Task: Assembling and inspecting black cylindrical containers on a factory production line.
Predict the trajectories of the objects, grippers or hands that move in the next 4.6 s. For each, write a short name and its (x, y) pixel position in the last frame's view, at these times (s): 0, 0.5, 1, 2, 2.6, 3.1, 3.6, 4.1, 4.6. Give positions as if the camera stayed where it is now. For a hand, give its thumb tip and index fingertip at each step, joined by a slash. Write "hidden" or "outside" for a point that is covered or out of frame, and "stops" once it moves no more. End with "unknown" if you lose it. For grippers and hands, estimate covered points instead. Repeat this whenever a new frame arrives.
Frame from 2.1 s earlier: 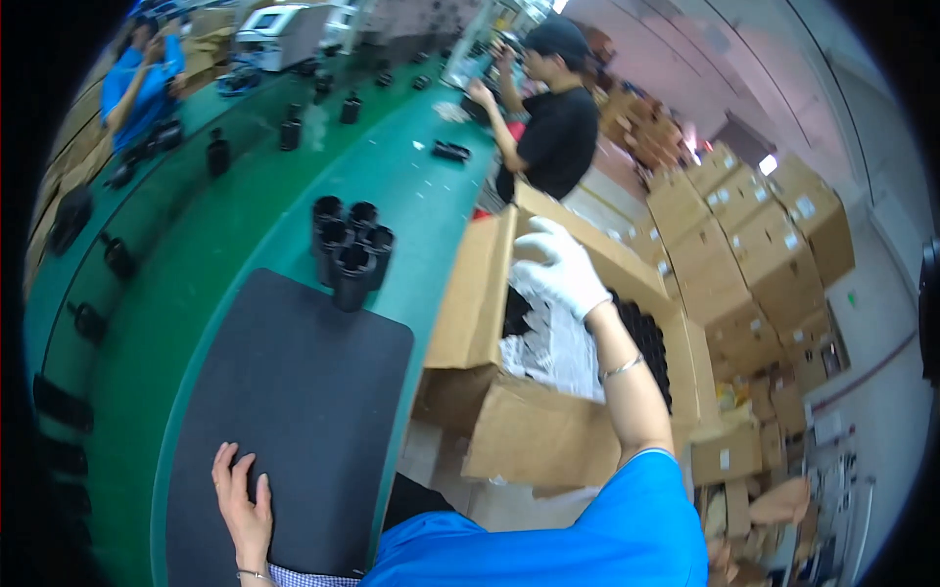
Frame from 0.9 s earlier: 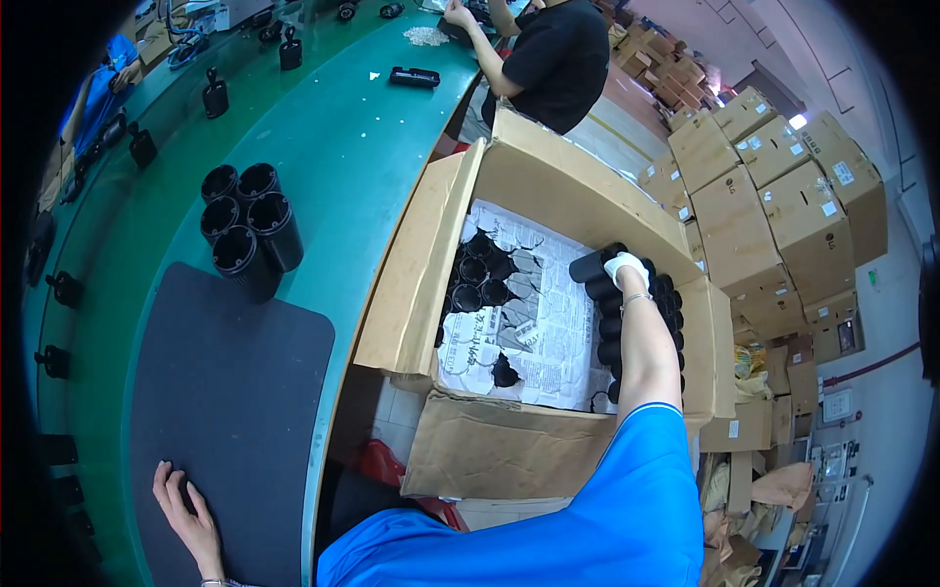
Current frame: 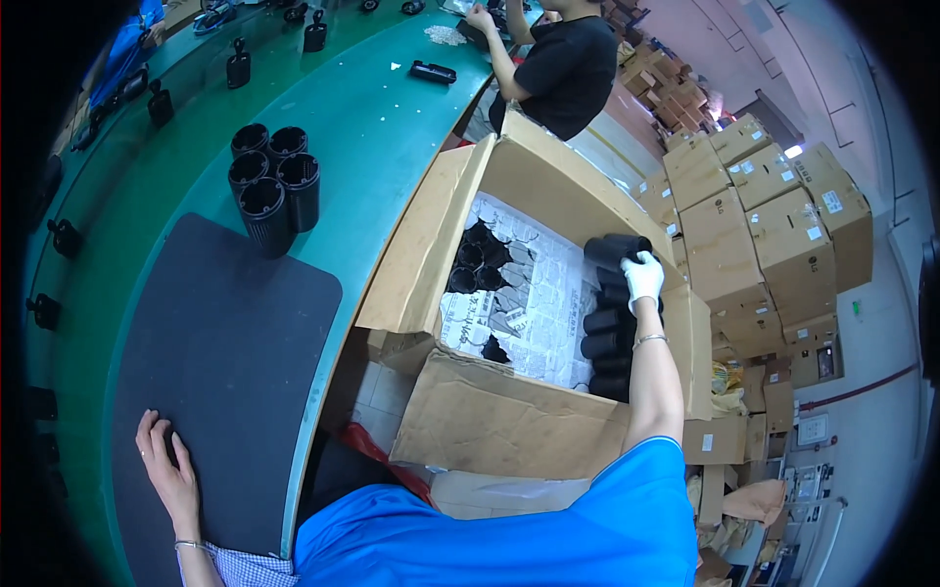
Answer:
bunch of five black perforated tubes: (617, 257) (587, 207) (385, 183) (220, 282) (211, 265) stops
left hand: (173, 441)/(167, 424) (181, 441)/(173, 425) (190, 444)/(178, 429) (197, 443)/(183, 425) (195, 447)/(184, 426) (169, 431)/(163, 413) (163, 434)/(157, 415) (174, 445)/(167, 428) (185, 443)/(177, 426)
right hand: (623, 266)/(631, 258) (604, 204)/(585, 179) (410, 128)/(367, 111) (233, 273)/(235, 252) (221, 299)/(214, 247) (610, 325)/(614, 311) (631, 387)/(637, 366) (624, 389)/(622, 364) (642, 356)/(640, 336)

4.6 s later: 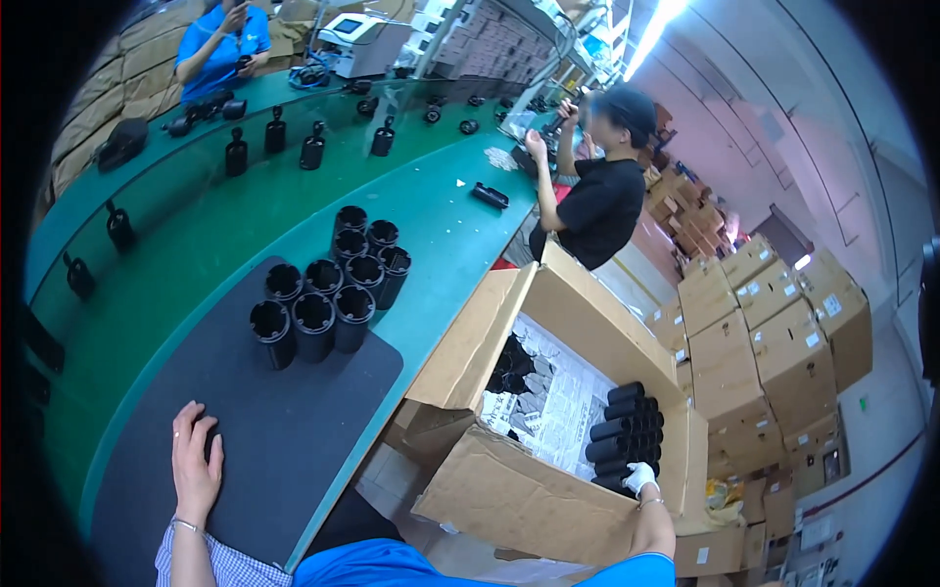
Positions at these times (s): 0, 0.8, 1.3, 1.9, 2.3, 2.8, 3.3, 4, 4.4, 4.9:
bunch of six black perforated tubes: (618, 473) (638, 370) (331, 439) (276, 435) (244, 387) (233, 386) (223, 388) (250, 383) (257, 368) (256, 358)
black perforated tube: hidden hidden hidden hidden hidden hidden hidden (208, 390) (223, 372) (216, 369)
left hand: (215, 445)/(213, 427) (227, 446)/(221, 427) (230, 446)/(222, 425) (232, 443)/(224, 418) (186, 416)/(179, 394) (165, 416)/(167, 393) (163, 418)/(165, 391) (175, 350)/(195, 332) (194, 306)/(213, 299) (134, 401)/(139, 371)
right hand: (642, 461)/(641, 444) (665, 371)/(659, 355) (376, 399)/(360, 367) (279, 377)/(276, 363) (278, 386)/(277, 360) (253, 417)/(240, 407) (230, 412)/(222, 395) (289, 473)/(284, 459) (301, 429)/(298, 410) (273, 536)/(263, 528)

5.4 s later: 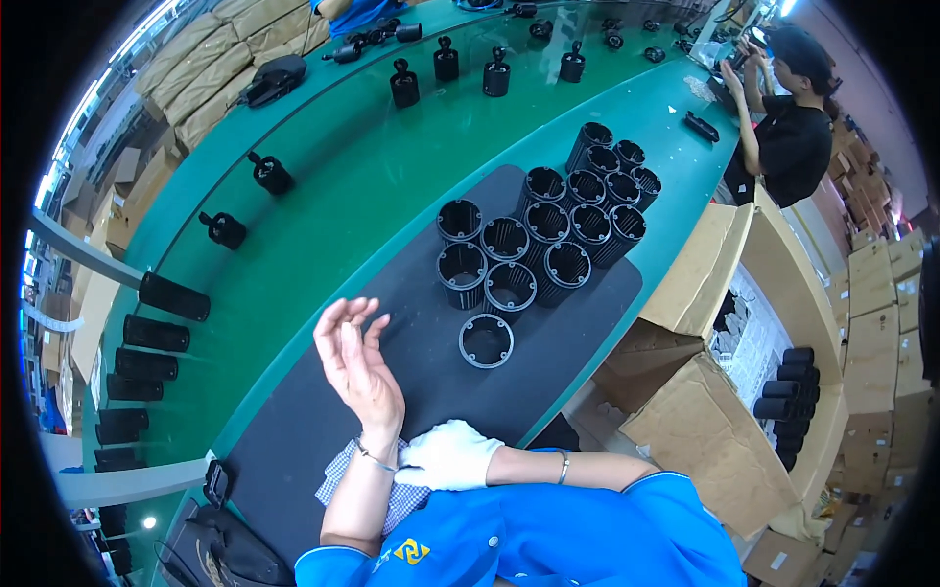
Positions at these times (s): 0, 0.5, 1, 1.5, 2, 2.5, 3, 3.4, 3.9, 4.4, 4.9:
black perforated tube: (486, 342) (486, 342) (465, 340) (411, 370) (469, 341) (427, 359) (438, 353) (415, 368) (409, 368) (378, 347) (324, 331)
black cylindrical base with stem: (225, 230) (225, 230) (225, 230) (225, 230) (231, 234) (258, 321) (340, 383) (357, 397) (364, 400) (364, 396) (344, 402)
left hand: (345, 328)/(341, 299) (426, 339)/(409, 305) (497, 357)/(469, 306) (399, 361)/(385, 298) (245, 233)/(213, 252) (271, 330)/(278, 301) (364, 423)/(365, 356) (383, 444)/(391, 371) (392, 441)/(389, 369) (406, 428)/(393, 364) (392, 416)/(380, 348)
right hand: (405, 468)/(406, 457) (472, 433)/(462, 421) (502, 390)/(507, 343) (466, 360)/(442, 356) (508, 345)/(471, 340) (473, 375)/(453, 340) (467, 398)/(476, 324) (466, 406)/(443, 341) (460, 398)/(437, 335) (410, 356)/(404, 313) (347, 318)/(361, 296)

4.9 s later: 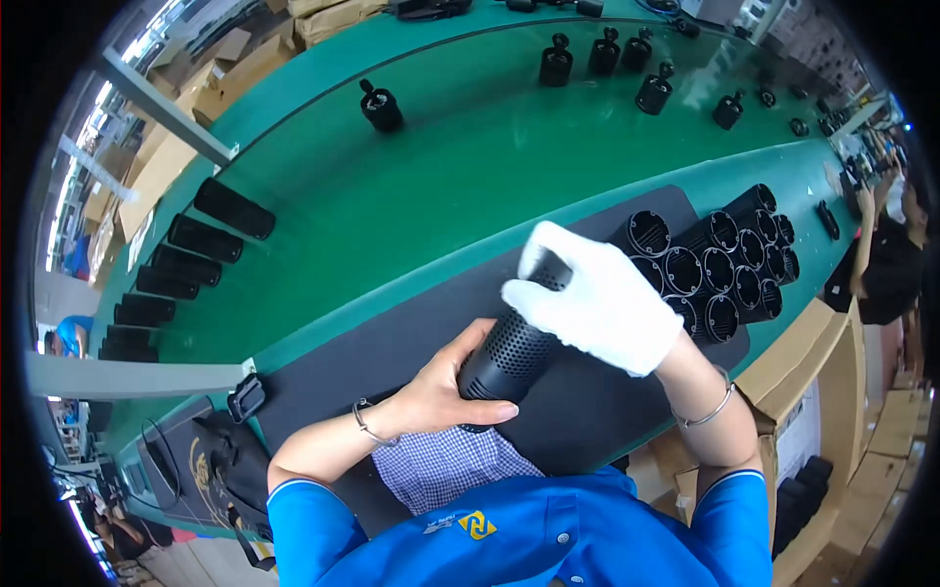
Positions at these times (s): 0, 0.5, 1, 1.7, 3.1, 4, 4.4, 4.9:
black perforated tube: (526, 326) (296, 144) (265, 177) stops
black cylindrical base with stem: (485, 393) (325, 181) (296, 202) stops
black perforated tube: (676, 317) (676, 317) (676, 317) (674, 333) (620, 382) (616, 392) (612, 391) (541, 314)
black cylindrical base with stem: (380, 110) (380, 110) (380, 110) (432, 201) (493, 386) (520, 403) (529, 414) (492, 348)
left hand: (514, 415)/(518, 335) (336, 173)/(309, 164) (401, 177)/(353, 153) (396, 183)/(390, 151) (495, 427)/(512, 348) (522, 450)/(541, 372) (539, 456)/(543, 385) (503, 375)/(505, 309)
right hand: (527, 306)/(544, 285) (570, 400)/(581, 330) (571, 403)/(573, 369) (637, 377)/(661, 344) (623, 402)/(628, 354) (620, 390)/(621, 359) (623, 377)/(623, 354) (566, 375)/(573, 314)

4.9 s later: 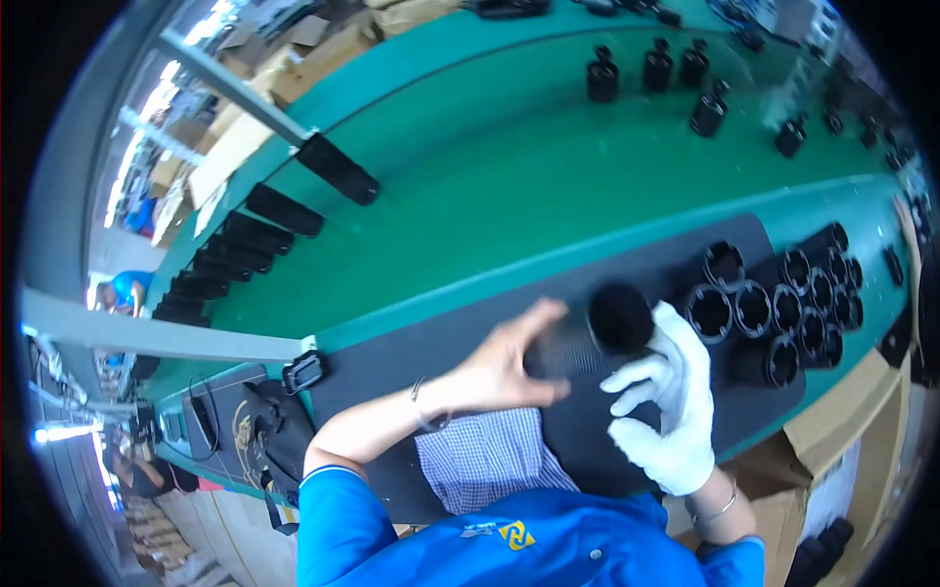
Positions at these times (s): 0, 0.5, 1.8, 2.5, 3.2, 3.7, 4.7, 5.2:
black perforated tube: (602, 329) (430, 104) (334, 156) stops
black cylindrical base with stem: (548, 357) (444, 137) (367, 182) stops
left hand: (556, 384)/(567, 316) (467, 142)/(427, 125) (416, 386)/(431, 409) (549, 436)/(552, 452) (589, 430)/(583, 445) (599, 417)/(594, 438) (572, 389)/(557, 413) (532, 398)/(513, 421)
right hand: (618, 396)/(634, 333) (584, 420)/(578, 401) (476, 381)/(459, 345) (559, 368)/(542, 346) (563, 363)/(544, 346) (564, 368)/(546, 347) (566, 370)/(547, 347) (551, 374)/(533, 352)

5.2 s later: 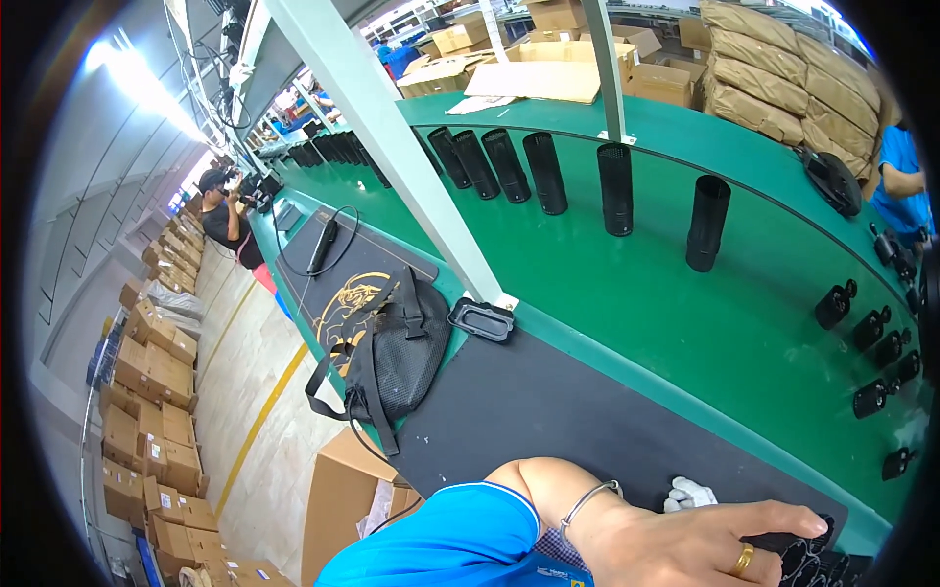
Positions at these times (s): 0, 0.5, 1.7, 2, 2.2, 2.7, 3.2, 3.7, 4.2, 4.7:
black perforated tube: (785, 539) (785, 539) (785, 539) (785, 539) (785, 539) (785, 539) (755, 541) (727, 465) (726, 472) (723, 476)
left hand: (789, 553)/(767, 559) outside (752, 552)/(733, 560) (743, 557)/(730, 564) (741, 570)/(732, 575) outside outside outside (780, 454)/(786, 440) (775, 464)/(781, 455)

